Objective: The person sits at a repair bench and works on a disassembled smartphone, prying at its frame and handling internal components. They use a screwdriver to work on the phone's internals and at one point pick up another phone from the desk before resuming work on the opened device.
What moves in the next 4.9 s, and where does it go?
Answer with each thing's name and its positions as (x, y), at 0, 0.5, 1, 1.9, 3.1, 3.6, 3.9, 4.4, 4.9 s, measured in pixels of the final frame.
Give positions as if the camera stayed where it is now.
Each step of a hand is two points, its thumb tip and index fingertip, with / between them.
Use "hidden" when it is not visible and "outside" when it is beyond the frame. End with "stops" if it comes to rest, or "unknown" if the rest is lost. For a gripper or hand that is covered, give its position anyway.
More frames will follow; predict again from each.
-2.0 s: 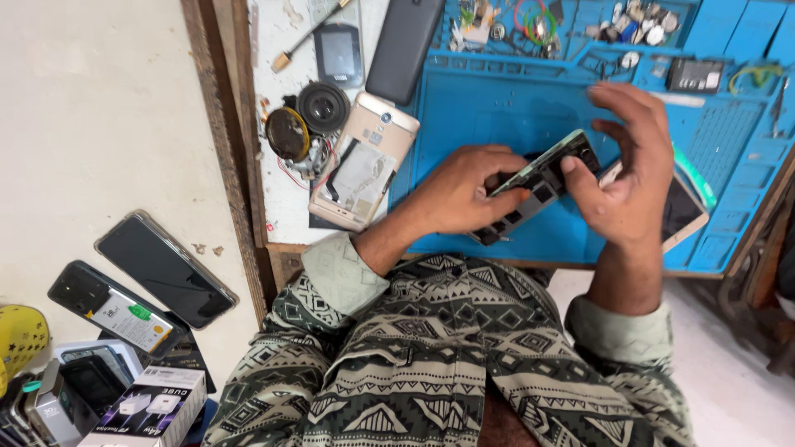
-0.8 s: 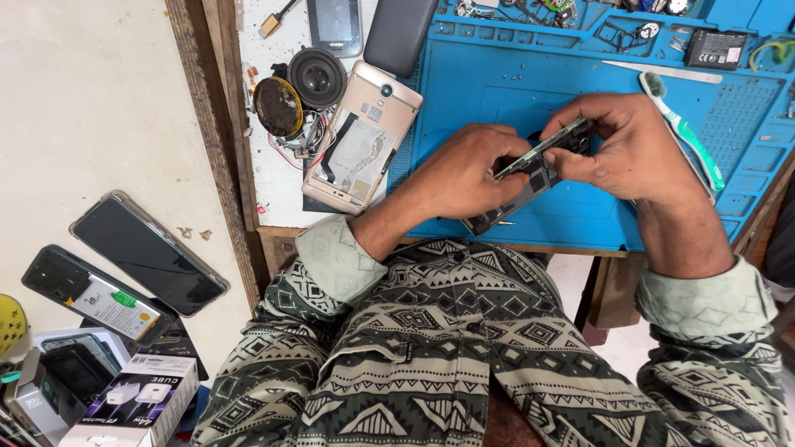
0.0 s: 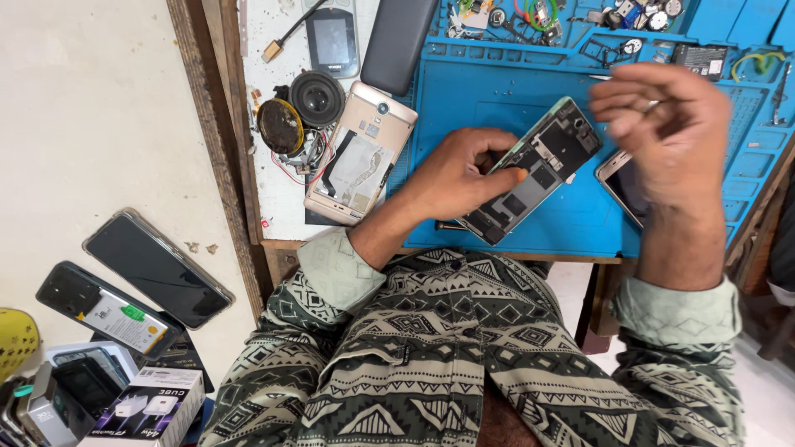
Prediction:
opened smartphone with mint-green frame: (532, 171) (537, 149) (531, 143) (526, 189) (585, 151) (575, 155) (388, 35) (432, 119) (485, 204)
left hand: (522, 177)/(529, 166) (520, 152)/(529, 141) (518, 152)/(526, 131) (527, 159)/(518, 162) (518, 183)/(543, 188) (497, 162)/(512, 160) (336, 69)/(312, 35) (395, 149)/(332, 74) (494, 168)/(499, 161)
right hand: (607, 126)/(615, 86) (643, 128)/(636, 106) (605, 138)/(609, 112) (578, 158)/(583, 141) (578, 221)/(589, 237) (576, 244)/(614, 236) (630, 168)/(659, 164) (566, 181)/(572, 170) (609, 166)/(616, 166)

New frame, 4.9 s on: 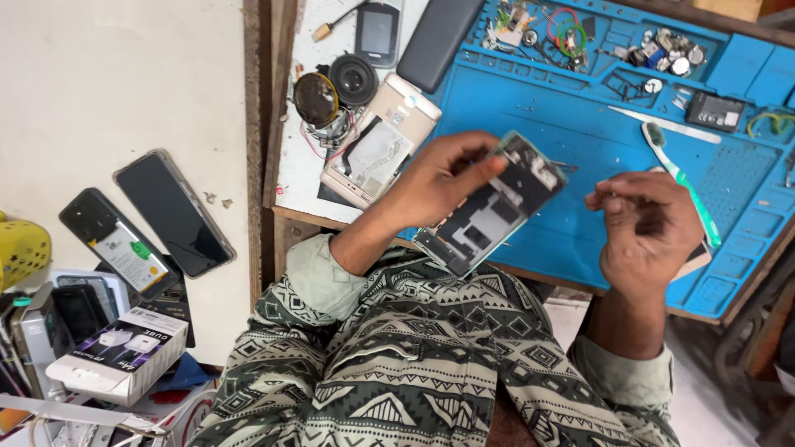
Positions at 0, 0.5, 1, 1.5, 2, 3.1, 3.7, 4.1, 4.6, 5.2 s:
opened smartphone with mint-green frame: (489, 205) (503, 250) (563, 141) (549, 58) (521, 66) (491, 84) (463, 121) (484, 96) (497, 84) (502, 84)
small SIM card tray: hidden hidden hidden hidden hidden (561, 160) (563, 183) (554, 170) (578, 155) (555, 155)
left hand: (504, 170)/(509, 167) (493, 255)/(535, 219) (482, 216)/(538, 111) (545, 117)/(540, 38) (523, 119)/(526, 46) (500, 154)/(512, 95) (461, 189)/(476, 132) (505, 155)/(514, 106) (509, 150)/(521, 89) (508, 149)/(520, 89)
right hand: (614, 188)/(621, 190) (569, 240)/(567, 235) (632, 189)/(624, 180) (627, 158)/(629, 147) (589, 133)/(597, 117) (575, 168)/(592, 150) (571, 187)/(586, 178) (561, 175)/(580, 164) (579, 158)/(588, 148) (565, 157)/(580, 150)

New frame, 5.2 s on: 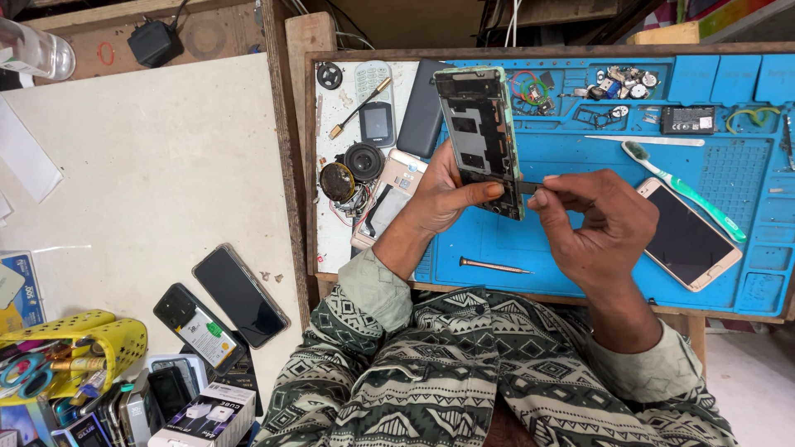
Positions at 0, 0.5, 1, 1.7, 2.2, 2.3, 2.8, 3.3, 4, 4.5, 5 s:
opened smartphone with mint-green frame: (479, 140) (488, 135) (504, 131) (464, 141) (463, 145) (464, 145) (478, 143) (471, 127) (462, 131) (454, 155) (466, 150)
small SIM card tray: (530, 187) (537, 183) (544, 182) (533, 183) (528, 181) (528, 182) (535, 183) (529, 165) hidden hidden hidden
left hand: (497, 190)/(497, 140) (507, 186)/(502, 139) (511, 188)/(508, 138) (497, 185)/(498, 155) (498, 187)/(499, 161) (499, 187)/(500, 160) (506, 187)/(504, 152) (501, 174)/(498, 138) (501, 175)/(498, 147) (501, 185)/(503, 162) (505, 176)/(503, 159)
right hand: (541, 187)/(551, 179) (549, 184)/(556, 174) (562, 181)/(568, 178) (552, 184)/(558, 178) (544, 182)/(554, 177) (542, 182)/(553, 178) (544, 184)/(549, 176) (535, 173)/(549, 159) (518, 173)/(528, 169) (515, 180)/(527, 177) (527, 173)/(533, 172)

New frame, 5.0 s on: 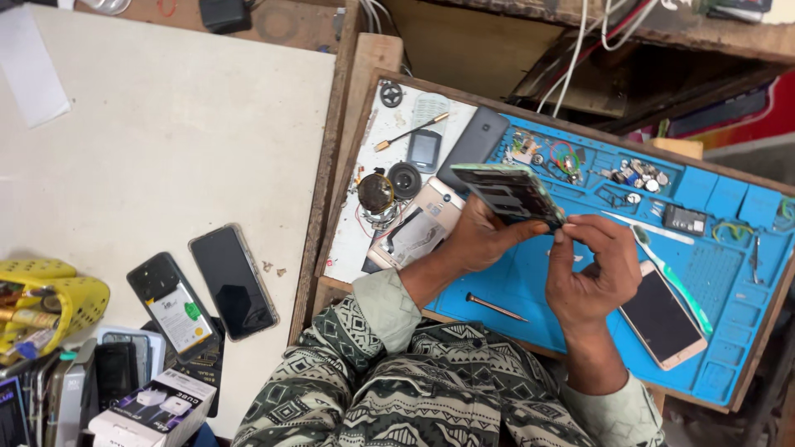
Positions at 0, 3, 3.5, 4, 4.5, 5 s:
opened smartphone with mint-green frame: (509, 195) (538, 218) (545, 215) (539, 214) stops
left hand: (540, 227)/(541, 212) (567, 251)/(575, 207) (569, 249)/(582, 213) (566, 248)/(582, 209) stops
right hand: (563, 230)/(571, 230) outside outside outside outside outside

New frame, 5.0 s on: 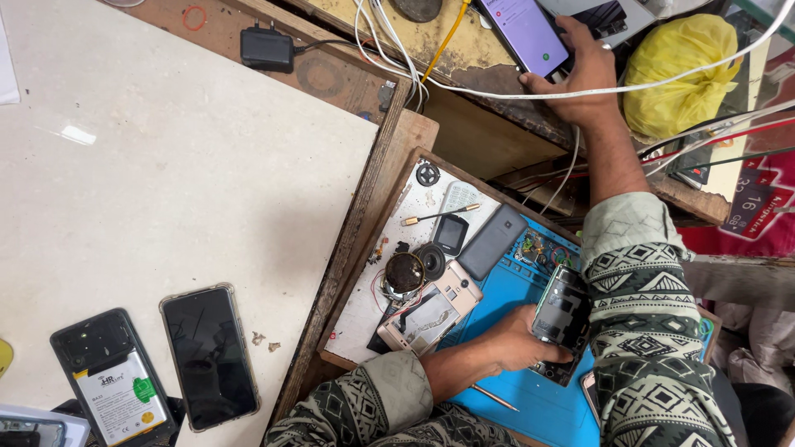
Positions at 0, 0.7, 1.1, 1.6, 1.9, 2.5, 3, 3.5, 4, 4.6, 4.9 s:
opened smartphone with mint-green frame: (563, 323) (561, 324) (562, 326) (561, 325) (562, 325) (562, 325) (565, 324) (568, 315) (527, 278) (473, 293) (486, 333)
slim copper-colored screwdriver: (493, 397) (493, 397) (493, 397) (493, 397) (493, 397) (493, 397) (493, 397) (493, 397) (493, 397) (514, 403) (620, 411)
left hand: (594, 360)/(601, 327) (588, 364)/(592, 331) (587, 364)/(589, 327) (590, 364)/(591, 327) (588, 363)/(587, 326) (585, 364)/(586, 327) (587, 363)/(590, 327) (585, 342)/(582, 313) (542, 301)/(543, 290) (490, 329)/(481, 317) (498, 367)/(493, 354)
right hand: (511, 77)/(554, 5) (519, 74)/(569, 17) (518, 75)/(570, 17) (520, 76)/(571, 13) (521, 76)/(572, 14) (517, 73)/(568, 15) (527, 67)/(565, 18) (630, 239)/(658, 200) (584, 384)/(598, 380) (532, 412)/(529, 397) (592, 393)/(594, 394)

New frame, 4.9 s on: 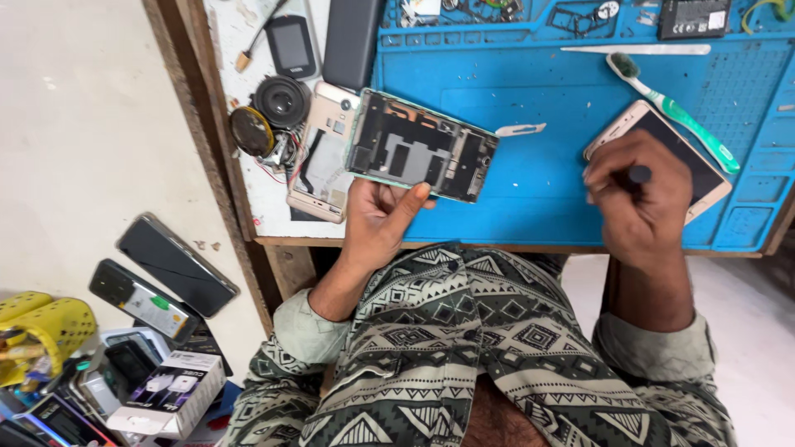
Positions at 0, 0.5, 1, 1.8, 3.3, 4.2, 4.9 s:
opened smartphone with mint-green frame: (422, 147) (448, 174) (468, 187) (486, 177) stops
slim copper-colored screwdriver: (625, 179) (527, 204) (544, 223) (571, 145) hidden hidden hidden
left hand: (421, 187)/(420, 173) (447, 215)/(448, 192) (441, 231)/(431, 144) (415, 203)/(417, 110) (135, 142)/(189, 46) (228, 111)/(312, 37) (250, 254)/(240, 113)
right hand: (572, 169)/(569, 171) (496, 221)/(516, 156) (517, 221)/(530, 176) (557, 132)/(552, 123) (523, 132)/(514, 112) (496, 126)/(501, 105) (437, 164)/(439, 156)

